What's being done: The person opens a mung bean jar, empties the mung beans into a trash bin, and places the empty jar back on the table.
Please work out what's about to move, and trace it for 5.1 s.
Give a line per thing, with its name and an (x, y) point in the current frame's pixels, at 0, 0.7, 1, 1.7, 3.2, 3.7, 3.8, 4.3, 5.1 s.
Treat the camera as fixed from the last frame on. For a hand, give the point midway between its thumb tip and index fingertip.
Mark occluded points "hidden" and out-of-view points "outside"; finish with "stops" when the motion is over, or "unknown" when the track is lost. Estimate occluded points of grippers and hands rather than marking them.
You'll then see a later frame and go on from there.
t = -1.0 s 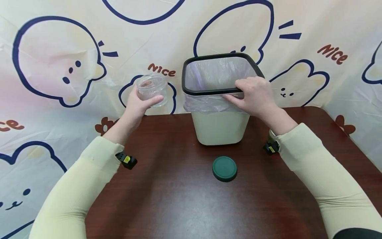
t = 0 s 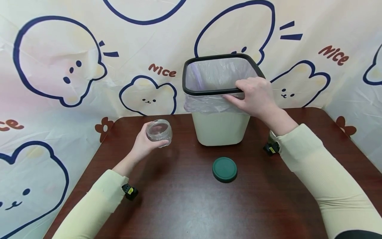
empty clear jar: (159, 133) (157, 141) (157, 143) (158, 145) stops
left hand: (158, 131) (155, 141) (155, 143) (155, 145) (159, 143) (168, 142) (170, 142) (182, 146) (198, 148)
right hand: (230, 96) (231, 96) (231, 96) (231, 95) (228, 88) (251, 93) (254, 96) (268, 109) (280, 123)

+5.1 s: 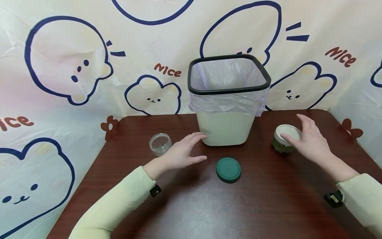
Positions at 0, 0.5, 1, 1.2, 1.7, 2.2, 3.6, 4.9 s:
mung bean jar with white lid: (286, 139) (286, 138) (287, 139) (286, 139) (284, 141) (280, 141) (257, 138) (252, 141)
left hand: (203, 147) (215, 151) (221, 151) unknown
right hand: (285, 124) (287, 133) (284, 137) (284, 138) (281, 139) (277, 139) (253, 138) (247, 141)

